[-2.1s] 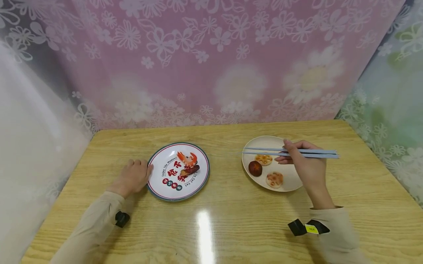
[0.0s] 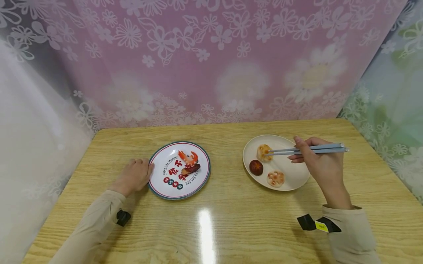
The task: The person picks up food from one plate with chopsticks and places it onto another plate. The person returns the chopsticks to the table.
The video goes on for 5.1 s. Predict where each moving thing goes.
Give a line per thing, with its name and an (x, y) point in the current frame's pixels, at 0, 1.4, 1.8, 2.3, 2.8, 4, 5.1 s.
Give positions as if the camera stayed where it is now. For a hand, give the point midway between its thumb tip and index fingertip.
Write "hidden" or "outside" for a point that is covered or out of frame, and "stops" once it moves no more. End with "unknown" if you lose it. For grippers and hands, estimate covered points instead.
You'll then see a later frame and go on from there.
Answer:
light blue chopsticks: (307, 151) (300, 149) (294, 149) (287, 150) (275, 152) (245, 156) (212, 156)
yellow-orange lotus root slice: (265, 153) (256, 146) (251, 146) (245, 145) (235, 148) (209, 154) (182, 159)
right hand: (299, 143) (292, 142) (285, 142) (278, 143) (268, 146) (237, 153) (207, 154)

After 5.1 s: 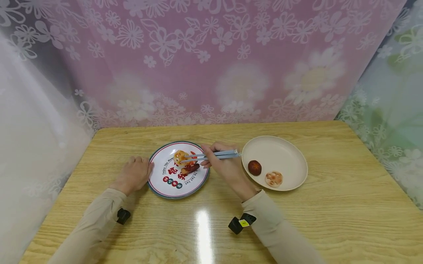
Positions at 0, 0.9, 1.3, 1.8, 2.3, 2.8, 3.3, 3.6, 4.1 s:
light blue chopsticks: (211, 155) (195, 161) (196, 159) (194, 157) (207, 157) (242, 149) (299, 144) (309, 154) (304, 162)
yellow-orange lotus root slice: (182, 158) (166, 161) stops
right hand: (207, 153) (191, 158) (192, 156) (188, 156) (203, 153) (238, 143) (295, 136) (310, 142) (308, 151)

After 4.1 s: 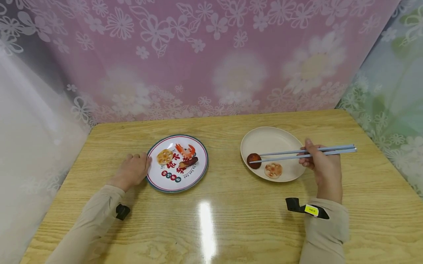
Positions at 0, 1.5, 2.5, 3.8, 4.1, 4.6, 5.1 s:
light blue chopsticks: (304, 154) (287, 165) (293, 169) (280, 162) (270, 161) (251, 166) (235, 174)
round brown mushroom: (254, 161) (253, 158) (257, 153) (241, 149) (233, 148) (217, 154) (202, 164)
right hand: (308, 143) (283, 161) (289, 163) (275, 156) (264, 155) (245, 162) (230, 171)

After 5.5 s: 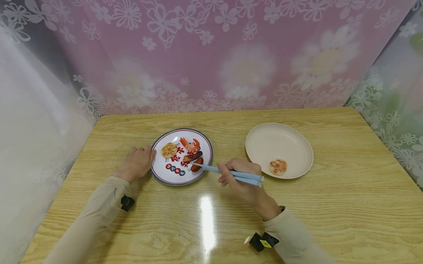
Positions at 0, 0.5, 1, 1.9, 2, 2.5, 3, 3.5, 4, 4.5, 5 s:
light blue chopsticks: (228, 173) (221, 173) (229, 164) (239, 157) (243, 156) (301, 150) (322, 151) (327, 153) (323, 152) (320, 152) (315, 150)
right hand: (224, 171) (219, 171) (230, 156) (241, 150) (244, 149) (292, 142) (310, 145) (315, 148) (313, 147) (312, 146) (306, 146)

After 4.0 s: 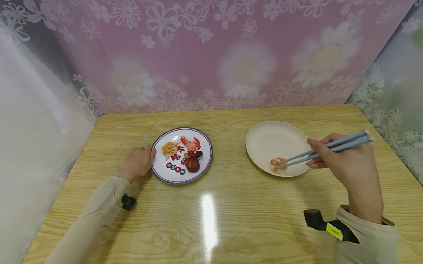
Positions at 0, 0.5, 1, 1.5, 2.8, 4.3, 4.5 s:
light blue chopsticks: (324, 150) (321, 150) (316, 149) (310, 148) (313, 145) (306, 139) (305, 139)
pale pinkish lotus root slice: (278, 165) (278, 165) (277, 164) (272, 163) (268, 159) (255, 139) (253, 139)
right hand: (314, 145) (313, 144) (307, 144) (301, 140) (307, 137) (303, 131) (301, 131)

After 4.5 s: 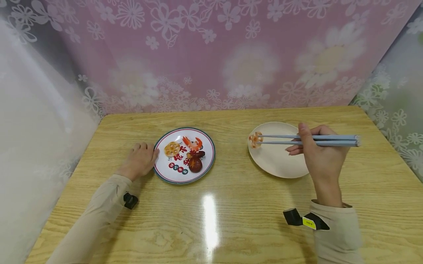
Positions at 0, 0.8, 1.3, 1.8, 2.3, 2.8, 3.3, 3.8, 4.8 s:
light blue chopsticks: (308, 140) (300, 142) (281, 141) (255, 143) (239, 148) (232, 148) (218, 155) (207, 160) (208, 159)
pale pinkish lotus root slice: (255, 139) (249, 142) (232, 142) (211, 147) (199, 152) (191, 151) (182, 159) (172, 169) (170, 167)
dark brown strip of meat: (196, 155) (196, 155) (196, 155) (196, 155) (196, 155) (188, 153) (182, 150) (181, 158) (182, 157)
right hand: (304, 132) (296, 134) (276, 134) (252, 137) (236, 142) (228, 142) (216, 149) (206, 155) (205, 154)

